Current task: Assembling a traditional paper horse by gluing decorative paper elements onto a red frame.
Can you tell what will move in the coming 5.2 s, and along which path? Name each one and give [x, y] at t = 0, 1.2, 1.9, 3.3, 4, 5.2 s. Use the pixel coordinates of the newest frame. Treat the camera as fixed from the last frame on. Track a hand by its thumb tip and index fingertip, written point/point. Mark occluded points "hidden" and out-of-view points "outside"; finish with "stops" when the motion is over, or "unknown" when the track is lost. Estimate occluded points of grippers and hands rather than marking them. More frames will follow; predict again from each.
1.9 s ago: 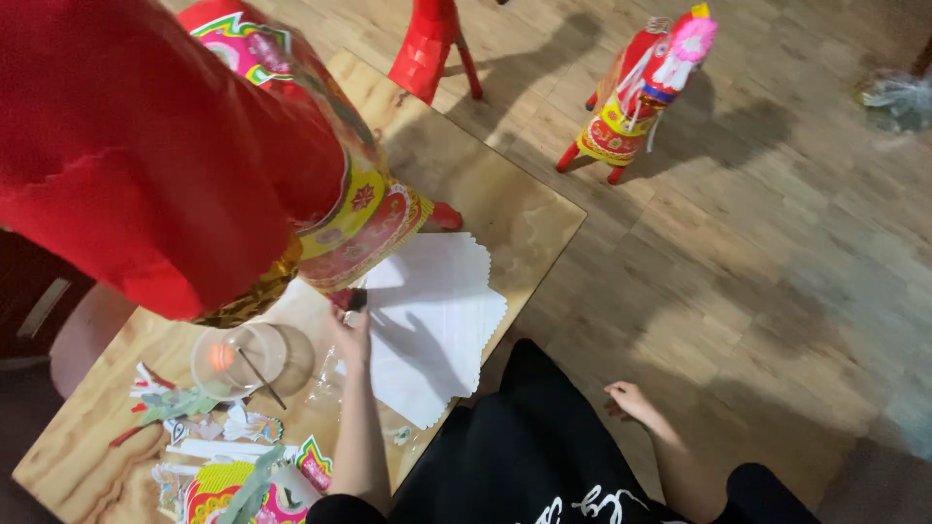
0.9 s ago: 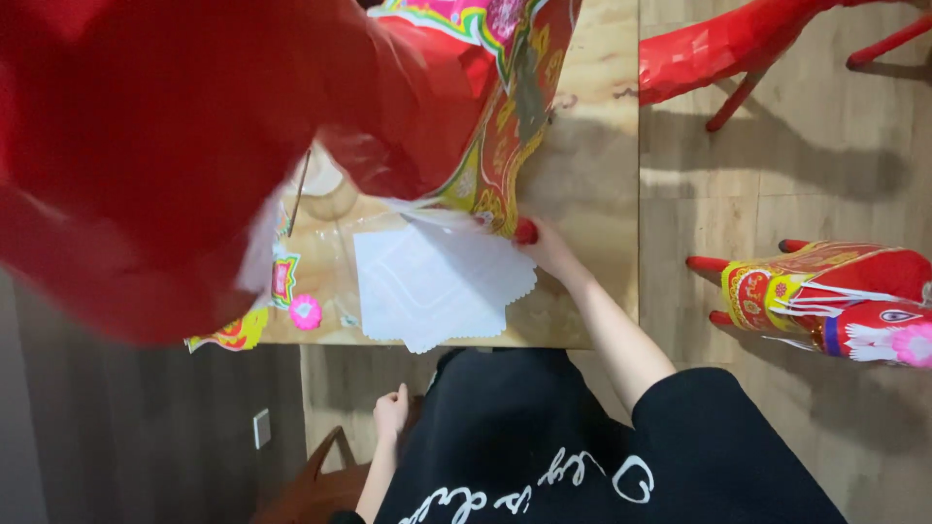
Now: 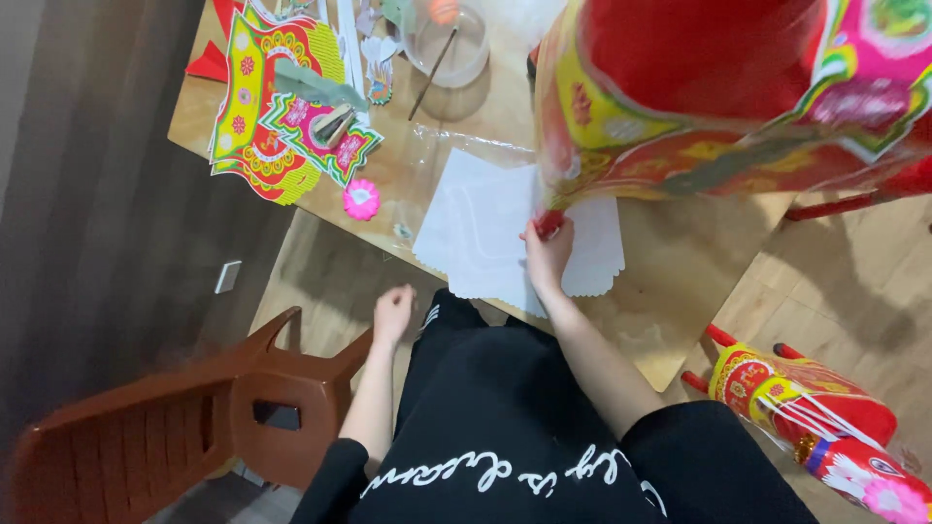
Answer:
large red paper horse: [721, 95] [655, 131] [655, 131] [655, 131] [641, 85] [622, 201]
long-handled glue brush: [433, 74] [478, 105] [461, 90] [465, 163] [603, 351] [764, 357]
left hand: [409, 285]/[415, 293] [485, 153]/[495, 172] [446, 222]/[455, 222] [405, 295]/[395, 303] [530, 220]/[508, 208] [531, 133]/[552, 105]
right hand: [532, 222]/[550, 216] [498, 210]/[491, 214] [507, 153]/[516, 153] [510, 245]/[495, 251] [651, 432]/[623, 419] [744, 452]/[732, 424]

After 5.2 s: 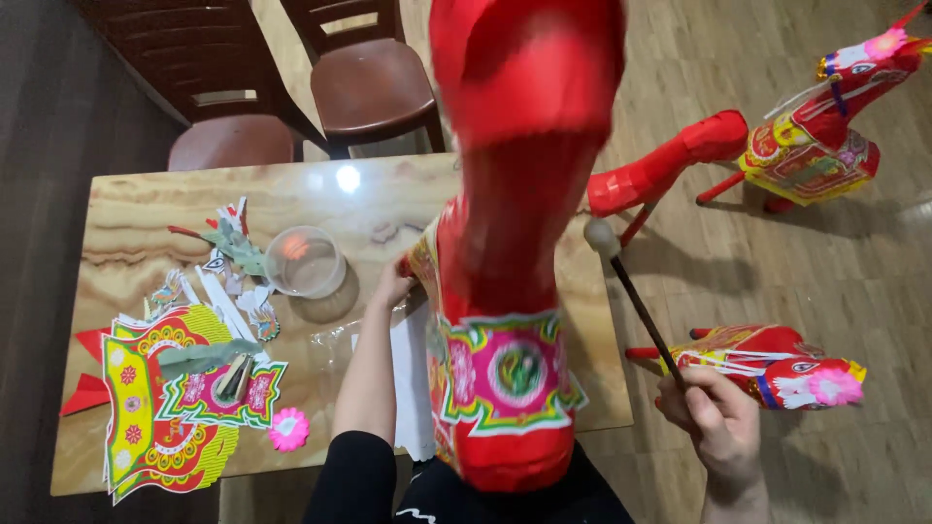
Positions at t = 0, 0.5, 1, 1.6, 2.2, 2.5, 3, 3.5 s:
large red paper horse: [502, 284] [507, 282] [531, 264] [524, 255] [515, 256] stops
long-handled glue brush: [645, 320] [657, 271] [829, 9] [815, 36] [769, 61] [644, 183] [695, 135] hidden
left hand: [421, 278]/[423, 252] [385, 249]/[376, 231] [548, 262]/[464, 181] [545, 259]/[458, 184] [535, 251]/[449, 183] [533, 248]/[458, 184] stops
right hand: [694, 392]/[675, 380] [734, 338]/[725, 322] outside outside/[900, 105] [879, 110]/[838, 88] [790, 205]/[745, 188] [820, 153]/[790, 150] [772, 159]/[751, 150]

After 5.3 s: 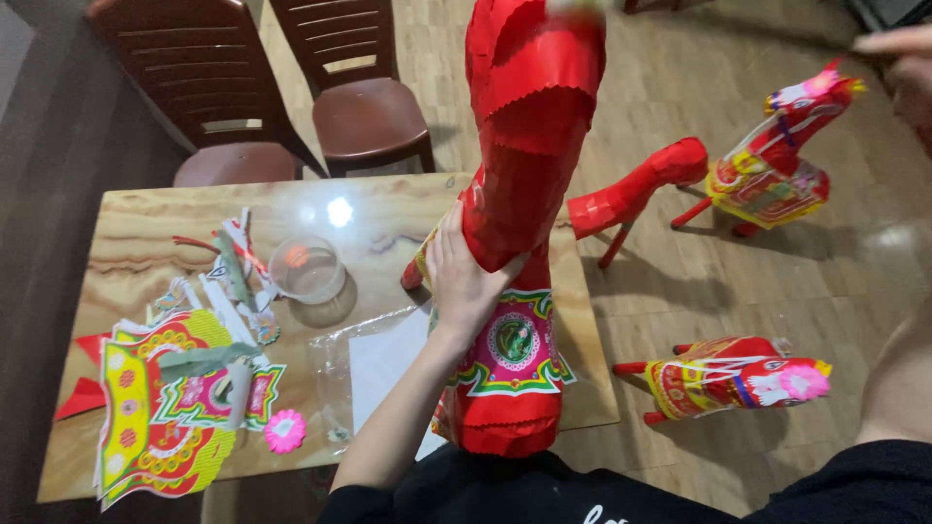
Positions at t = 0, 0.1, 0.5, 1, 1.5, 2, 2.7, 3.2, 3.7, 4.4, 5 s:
large red paper horse: [513, 262] [509, 257] [491, 272] [490, 254] [499, 257] [511, 268] [522, 289] stops
long-handled glue brush: hidden [706, 28] [635, 166] [600, 201] [589, 222] [628, 228] [322, 352] [332, 260] [307, 297] stops
left hand: [525, 255]/[460, 200] [525, 253]/[461, 198] [516, 262]/[458, 202] [510, 251]/[445, 194] [513, 253]/[446, 194] [523, 256]/[450, 198] [375, 362]/[406, 358] [334, 272]/[354, 281] [234, 390]/[238, 390] [271, 325]/[259, 317] [276, 309]/[263, 303]

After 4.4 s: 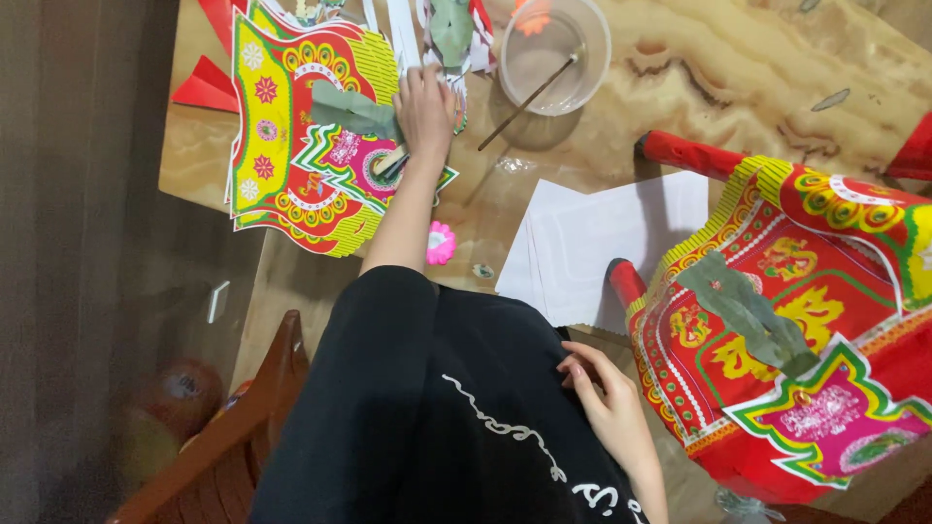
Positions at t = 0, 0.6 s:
left hand: [443, 90]/[435, 69] [463, 74]/[454, 54]

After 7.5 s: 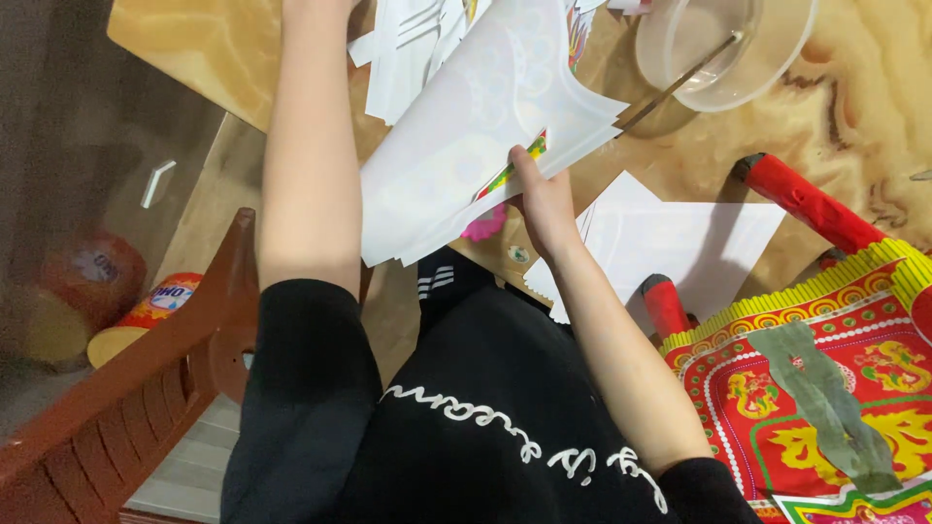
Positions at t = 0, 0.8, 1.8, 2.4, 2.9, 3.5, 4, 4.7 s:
gold foil strip with serrated edges: hidden hidden [568, 205] [710, 353] [852, 476] outside [846, 507] [853, 506]
stack of colorful printed paper cutouts: [481, 138] [442, 94] stops
right hand: [519, 150]/[515, 144] [485, 114]/[493, 68] [580, 228]/[577, 209] [855, 405]/[819, 367] outside/[921, 463] outside [867, 509]/[886, 505] [906, 508]/outside

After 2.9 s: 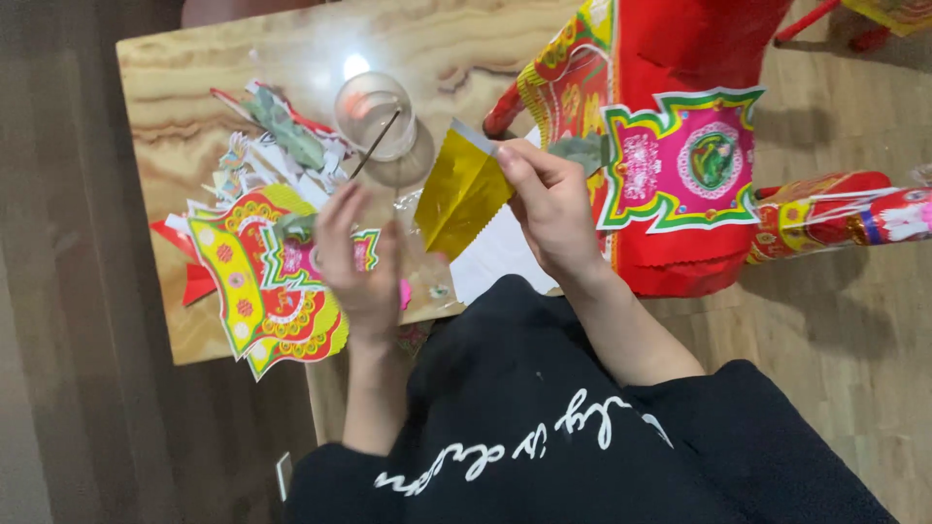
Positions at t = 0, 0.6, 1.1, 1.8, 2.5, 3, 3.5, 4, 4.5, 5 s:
large red paper horse: [670, 131] [670, 131] [670, 131] [670, 131] [670, 131] [670, 131] [670, 131] [670, 131] [670, 131] [589, 112]
gold foil strip with serrated edges: [463, 192] [455, 213] [452, 208] [449, 205] [500, 175] [520, 189] [545, 188] [618, 213] [463, 175] [501, 41]
left hand: [405, 227]/[373, 194] [457, 200]/[441, 165] [439, 207]/[440, 193] [429, 200]/[435, 180] [483, 271]/[489, 246] [472, 272]/[479, 247] [513, 205]/[517, 148] [613, 186]/[598, 170] [458, 97]/[445, 44] [504, 4]/[515, 2]
right hand: [506, 157]/[478, 152] [472, 193]/[461, 170] [458, 198]/[457, 187] [458, 178]/[470, 168] [544, 99]/[542, 104] [576, 101]/[558, 93] [567, 153]/[553, 141] [646, 171]/[675, 109] [705, 237]/[696, 234] [610, 296]/[606, 278]

